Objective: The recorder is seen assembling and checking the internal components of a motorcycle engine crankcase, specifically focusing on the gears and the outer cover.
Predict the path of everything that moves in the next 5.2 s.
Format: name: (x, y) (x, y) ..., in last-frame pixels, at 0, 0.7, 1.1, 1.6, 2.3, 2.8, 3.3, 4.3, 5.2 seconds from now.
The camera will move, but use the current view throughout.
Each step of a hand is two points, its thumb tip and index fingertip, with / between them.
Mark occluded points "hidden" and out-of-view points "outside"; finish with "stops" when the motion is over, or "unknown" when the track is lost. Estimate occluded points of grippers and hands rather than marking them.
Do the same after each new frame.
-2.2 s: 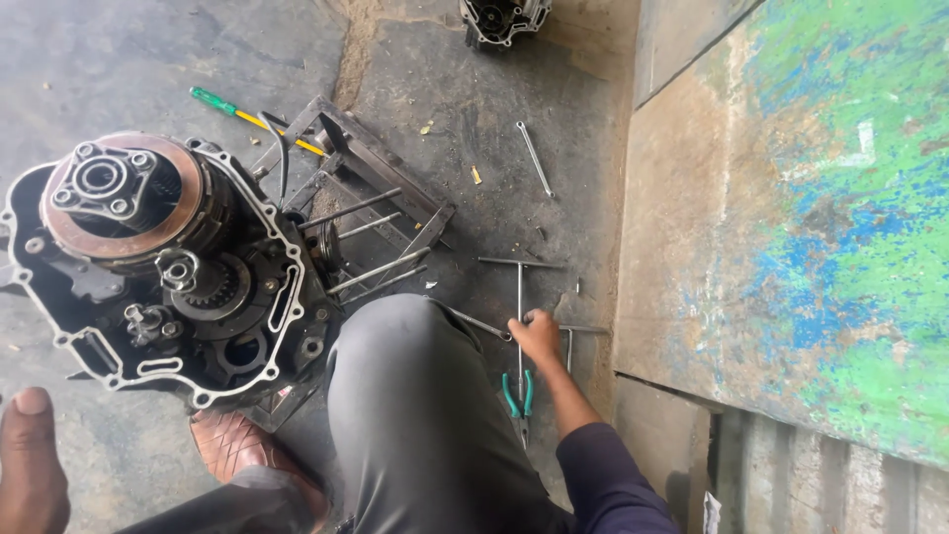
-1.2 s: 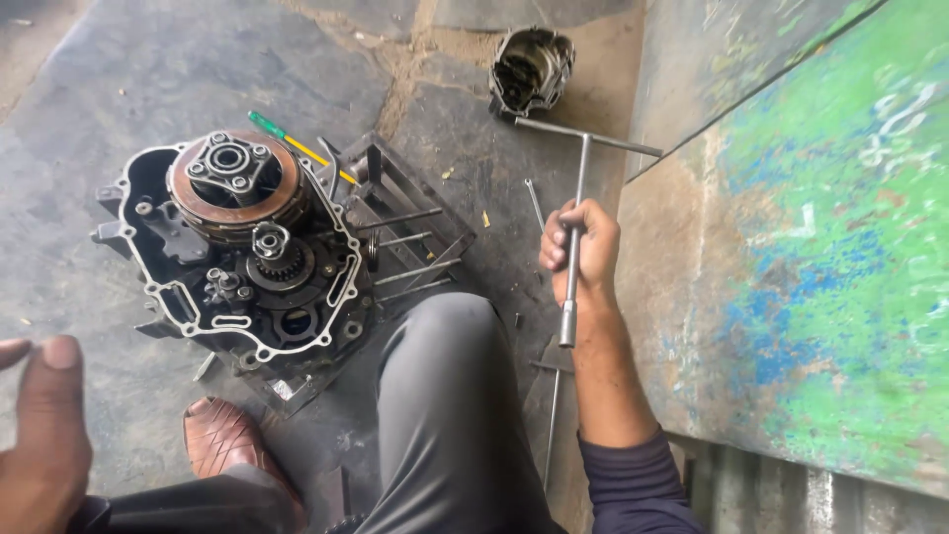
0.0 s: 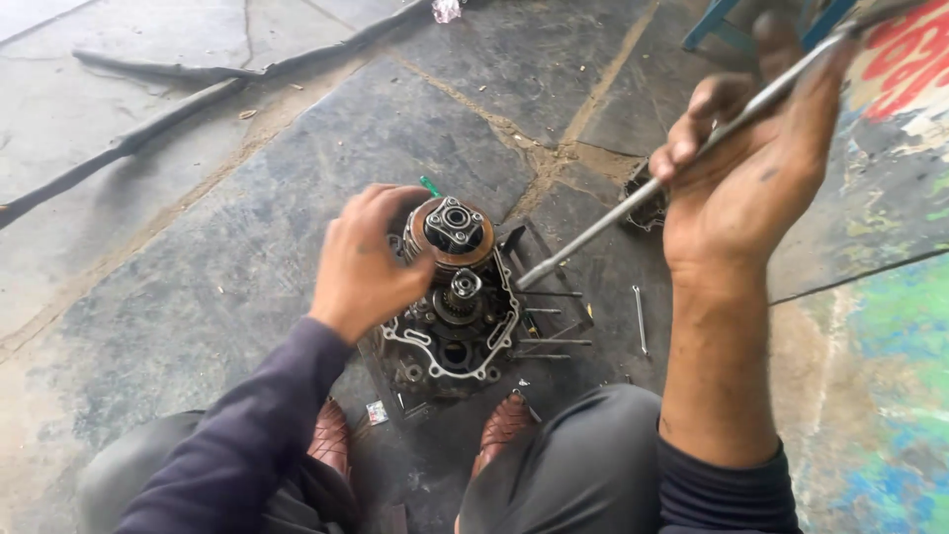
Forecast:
metal T-handle socket wrench: (694, 157) (549, 136) (539, 133) (496, 117) (500, 99) (480, 92) (501, 109) (499, 108) (520, 117)
left hand: (424, 246)/(420, 198) (467, 262)/(447, 198) (459, 267)/(430, 181) (458, 269)/(429, 183) (444, 265)/(436, 187) (437, 264)/(438, 186) stops
right hand: (851, 64)/(751, 37) (678, 31)/(621, 75) (657, 11)/(614, 46) (562, 37)/(530, 37) (552, 17)/(540, 17) (588, 8)/outside (582, 16)/(534, 35) (554, 3)/(509, 31) (635, 13)/(576, 55)

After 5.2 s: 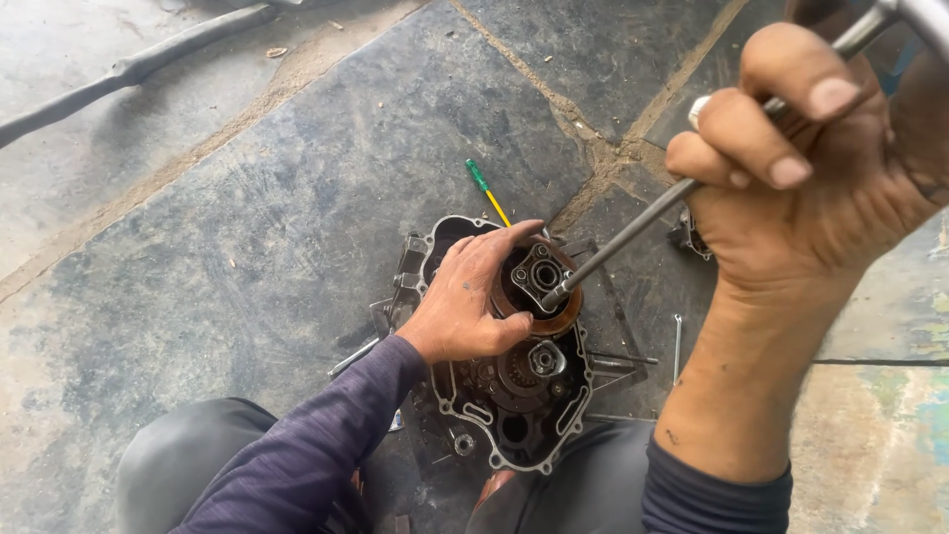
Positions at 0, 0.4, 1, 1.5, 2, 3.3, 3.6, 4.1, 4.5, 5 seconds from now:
metal T-handle socket wrench: (700, 178) (723, 222) (731, 184) (716, 188) (730, 244) (734, 204) (727, 224) (721, 214) (725, 208) (726, 215)
right hand: outside/(838, 123) (920, 105)/(842, 111) (940, 92)/(874, 83) outside/(845, 67) (892, 111)/(841, 113) (882, 91)/(838, 97) (902, 126)/(835, 107) (941, 122)/(878, 113) outside/(885, 114) outside/(886, 121)

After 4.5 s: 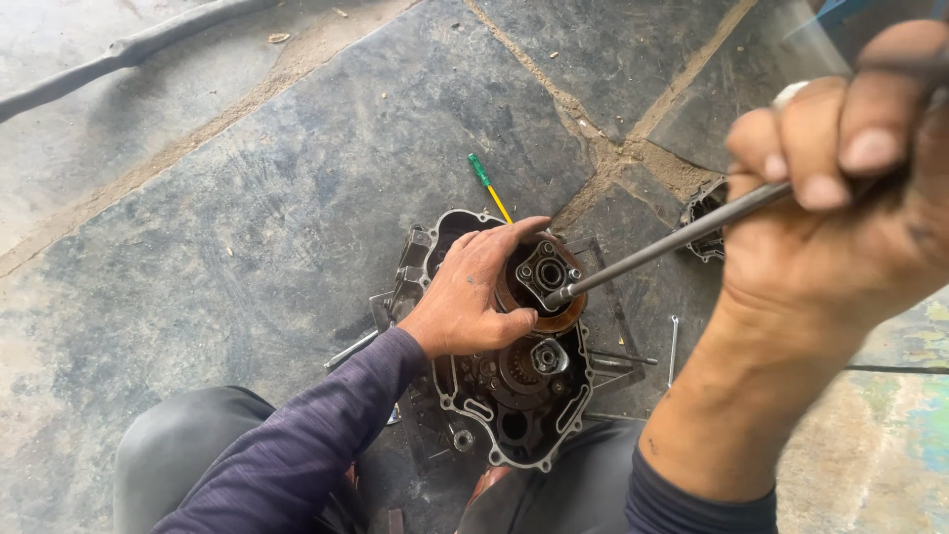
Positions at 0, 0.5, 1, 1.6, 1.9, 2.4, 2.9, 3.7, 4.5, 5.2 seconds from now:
metal T-handle socket wrench: (741, 206) (742, 214) (736, 217) (755, 230) (738, 218) (746, 203) (733, 211) (721, 194) (738, 212) (748, 177)
left hand: (525, 318)/(539, 219) (524, 320)/(540, 219) (523, 321)/(541, 221) (520, 315)/(542, 237) (518, 316)/(541, 236) (521, 315)/(542, 237) (520, 315)/(541, 237) (517, 313)/(538, 239) (518, 315)/(540, 238) (525, 316)/(558, 235)
right hand: outside/(911, 116) outside/(912, 122) (934, 68)/(841, 104) outside/(908, 111) outside/(882, 98) outside/(921, 67) (945, 116)/(859, 77) (941, 104)/(848, 77) (938, 108)/(849, 105) outside/(860, 164)

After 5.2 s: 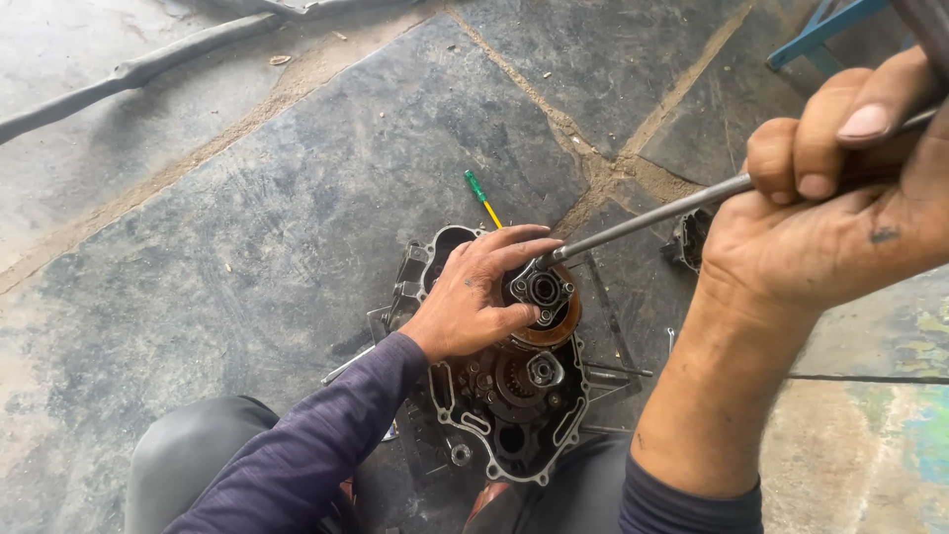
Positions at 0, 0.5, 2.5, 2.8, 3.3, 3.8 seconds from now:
metal T-handle socket wrench: (738, 184) (697, 192) (704, 151) (743, 136) (743, 115) (734, 144)
left hand: (524, 322)/(555, 242) (527, 320)/(545, 248) (700, 228)/(675, 186) (700, 175)/(659, 218) (643, 163)/(642, 225) (664, 174)/(618, 238)
right hand: outside/(846, 170) (877, 63)/(793, 104) outside/(721, 29) outside outside/(815, 31) (784, 55)/(859, 105)

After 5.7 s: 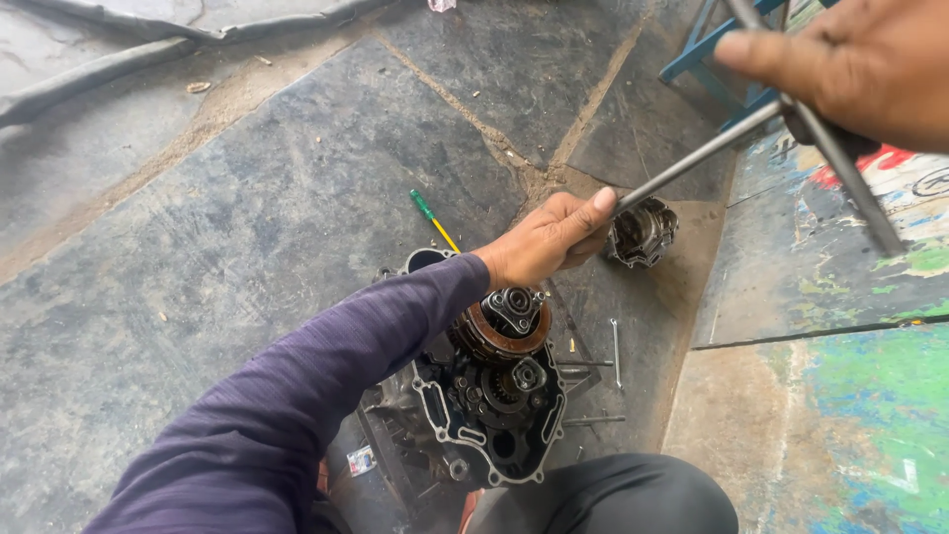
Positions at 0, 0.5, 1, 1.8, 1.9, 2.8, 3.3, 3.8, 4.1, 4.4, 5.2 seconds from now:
metal T-handle socket wrench: (685, 165) (685, 166) (686, 160) (649, 160) (644, 153) (650, 167) (666, 171) (621, 205) (648, 159) (642, 157) (622, 202)
left hand: (603, 194)/(570, 243) (600, 199)/(565, 247) (599, 203)/(566, 251) (596, 180)/(574, 236) (591, 176)/(567, 235) (589, 190)/(560, 244) (591, 206)/(558, 252) (578, 202)/(546, 251) (572, 196)/(542, 247) (574, 199)/(544, 247) (570, 208)/(549, 261)
right hand: (748, 85)/(788, 118) (749, 84)/(816, 133) (759, 151)/(832, 138) (768, 11)/(739, 55) (777, 31)/(754, 57) (804, 54)/(766, 42) (812, 130)/(705, 68) (749, 84)/(789, 89) (784, 107)/(677, 73) (783, 58)/(773, 57) (763, 90)/(756, 66)

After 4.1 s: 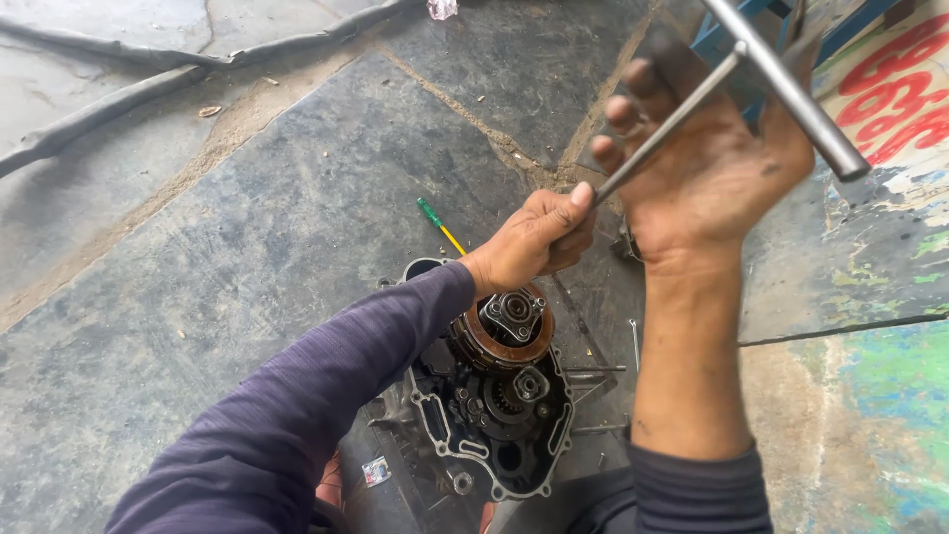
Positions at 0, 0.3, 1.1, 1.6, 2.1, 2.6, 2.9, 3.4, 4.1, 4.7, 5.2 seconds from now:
metal T-handle socket wrench: (652, 142) (647, 141) (628, 189) (657, 130) (649, 147) (654, 142) (631, 157) (648, 144) (660, 160) (639, 145) (660, 139)
left hand: (577, 186)/(550, 240) (580, 189)/(552, 240) (576, 198)/(557, 255) (603, 171)/(585, 222) (594, 174)/(574, 232) (588, 173)/(565, 232) (578, 180)/(564, 235) (578, 178)/(559, 235) (578, 197)/(554, 250) (563, 196)/(540, 246) (564, 206)/(543, 258)
right hand: (794, 75)/(676, 48) (793, 22)/(781, 22) (772, 59)/(763, 33) (787, 47)/(675, 7) (711, 88)/(751, 37) (785, 22)/(752, 23) (734, 53)/(744, 47) (784, 24)/(743, 16) (815, 71)/(726, 31) (797, 31)/(666, 23) (763, 43)/(765, 73)

